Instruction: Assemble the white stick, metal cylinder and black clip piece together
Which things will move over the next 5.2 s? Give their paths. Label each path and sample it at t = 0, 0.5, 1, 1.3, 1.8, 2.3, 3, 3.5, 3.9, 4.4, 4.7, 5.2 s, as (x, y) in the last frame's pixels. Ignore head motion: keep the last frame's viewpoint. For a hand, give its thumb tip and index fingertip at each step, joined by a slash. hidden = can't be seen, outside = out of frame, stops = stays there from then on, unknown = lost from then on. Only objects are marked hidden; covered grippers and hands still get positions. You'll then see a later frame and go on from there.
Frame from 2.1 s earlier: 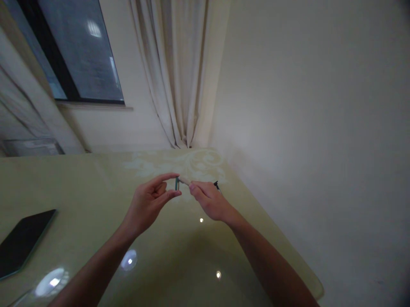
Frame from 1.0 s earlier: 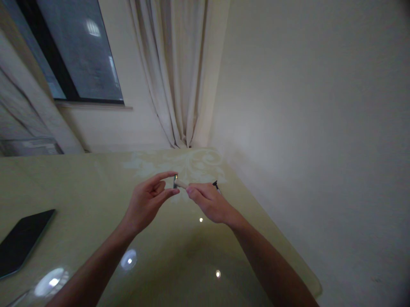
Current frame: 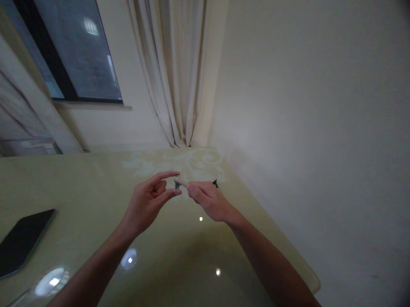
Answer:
right hand: (189, 184)/(198, 198) (189, 181)/(199, 196) (187, 183)/(197, 197) (188, 182)/(194, 198) (187, 182)/(191, 198) (185, 184)/(189, 200) (188, 187)/(194, 203) (190, 183)/(196, 201) (191, 182)/(199, 199) stops

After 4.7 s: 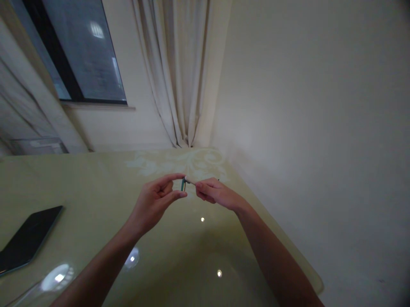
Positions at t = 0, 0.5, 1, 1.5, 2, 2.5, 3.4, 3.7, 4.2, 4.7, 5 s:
small white stick brush: (191, 182) (191, 183) (194, 181) (190, 184) (189, 181) (189, 180) (188, 176) (188, 177) (182, 186) (188, 177) (187, 178)
left hand: (186, 190)/(185, 177) (185, 190)/(185, 177) (186, 189)/(185, 176) (185, 188)/(183, 174) (184, 188)/(183, 174) (182, 186)/(181, 173) stops

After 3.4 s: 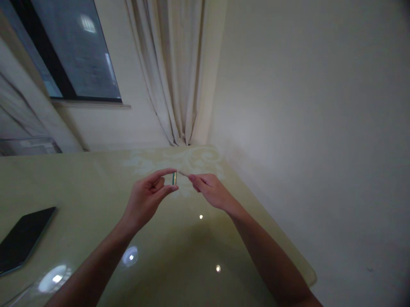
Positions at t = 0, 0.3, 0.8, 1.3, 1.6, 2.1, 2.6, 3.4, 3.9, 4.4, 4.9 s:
small white stick brush: (184, 175) (184, 176) (178, 184) (184, 176) (183, 176) (183, 176) (178, 185) (183, 175) (178, 183) (183, 179) (182, 177)
right hand: (188, 175)/(198, 193) (188, 176)/(198, 193) (185, 182)/(197, 198) (188, 177)/(199, 193) (187, 177)/(199, 193) (187, 177)/(199, 193) (184, 183)/(198, 197) (188, 177)/(199, 193) (185, 182)/(198, 197) (187, 179)/(200, 195) (187, 179)/(199, 195)

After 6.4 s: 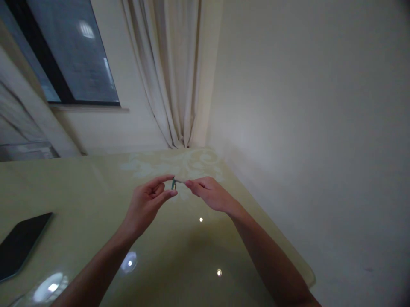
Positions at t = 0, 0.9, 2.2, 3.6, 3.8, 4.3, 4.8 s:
small green and silver razor cartridge: (174, 184) (175, 184) (188, 192) (207, 190) stops
small white stick brush: (181, 182) (180, 187) (229, 175) (217, 182) stops
silver razor handle with black clip: (214, 184) (214, 184) (214, 184) (214, 184) (218, 192) stops
left hand: (177, 188)/(175, 177) (178, 190)/(176, 178) (192, 194)/(186, 190) (204, 190)/(203, 190) (199, 192)/(202, 196) (200, 205)/(203, 202) (208, 195)/(206, 189)
right hand: (184, 183)/(199, 196) (183, 186)/(199, 201) (230, 173)/(224, 175) (222, 188)/(221, 188) (217, 190)/(220, 188) (216, 190)/(215, 189) (217, 193)/(216, 190)

